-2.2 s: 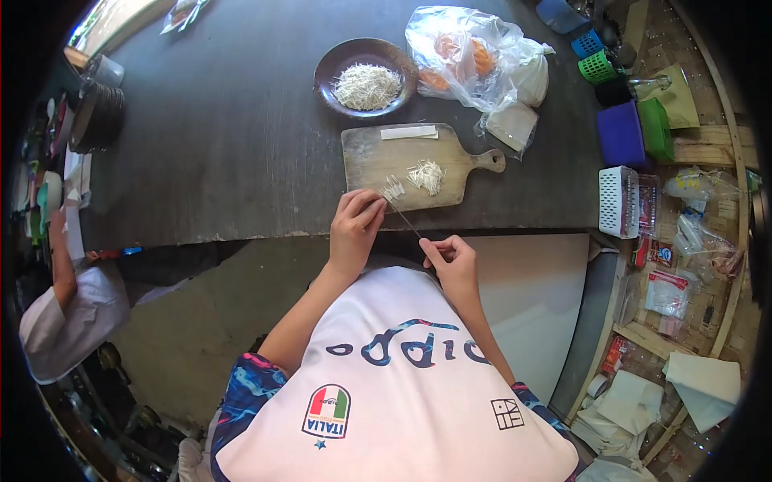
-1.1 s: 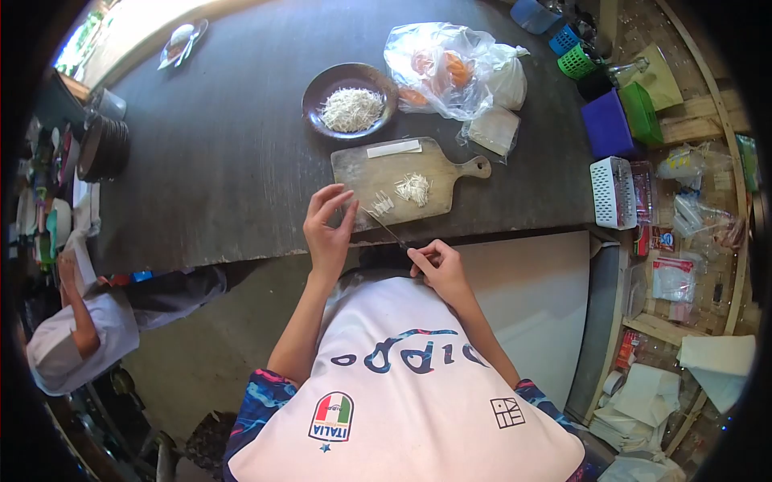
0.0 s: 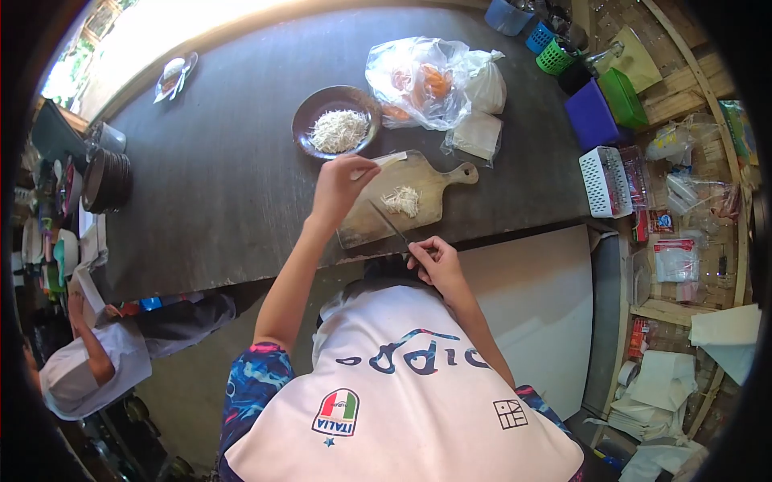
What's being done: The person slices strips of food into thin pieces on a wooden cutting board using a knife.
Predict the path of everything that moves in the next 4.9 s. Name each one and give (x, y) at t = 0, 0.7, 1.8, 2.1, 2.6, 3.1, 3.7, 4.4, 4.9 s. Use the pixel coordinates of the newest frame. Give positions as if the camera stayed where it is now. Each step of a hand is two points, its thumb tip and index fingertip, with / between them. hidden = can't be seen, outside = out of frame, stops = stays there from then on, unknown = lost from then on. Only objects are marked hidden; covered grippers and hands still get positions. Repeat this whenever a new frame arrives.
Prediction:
flat white food strip: (358, 175) (368, 215) stops
left hand: (377, 173)/(376, 167) (368, 232)/(375, 215) stops

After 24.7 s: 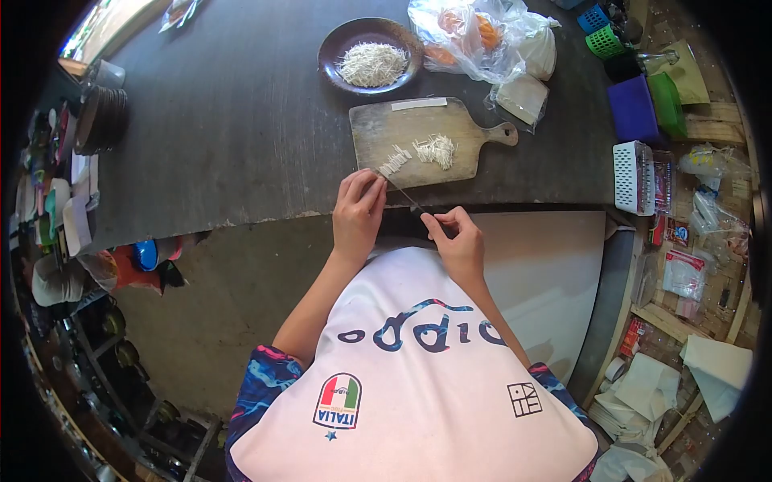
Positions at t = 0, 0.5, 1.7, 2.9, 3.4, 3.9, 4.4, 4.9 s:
small black-handled knife: (414, 202) (412, 206) (414, 205) (412, 205) (407, 201) (417, 181) (420, 191) (418, 191)
flat white food strip: (381, 175) (381, 176) (379, 176) (378, 178) (379, 177) (387, 157) (395, 165) (395, 164)
left hand: (383, 190)/(383, 178) (382, 189)/(382, 178) (379, 191)/(381, 179) (379, 190)/(379, 180) (379, 191)/(381, 180) (392, 174)/(392, 164) (387, 182)/(395, 165) (386, 180)/(398, 166)
right hand: (424, 218)/(437, 223) (423, 220)/(435, 225) (424, 217)/(437, 224) (422, 218)/(435, 224) (418, 216)/(431, 222) (433, 201)/(437, 206) (434, 228)/(430, 200) (432, 232)/(426, 199)

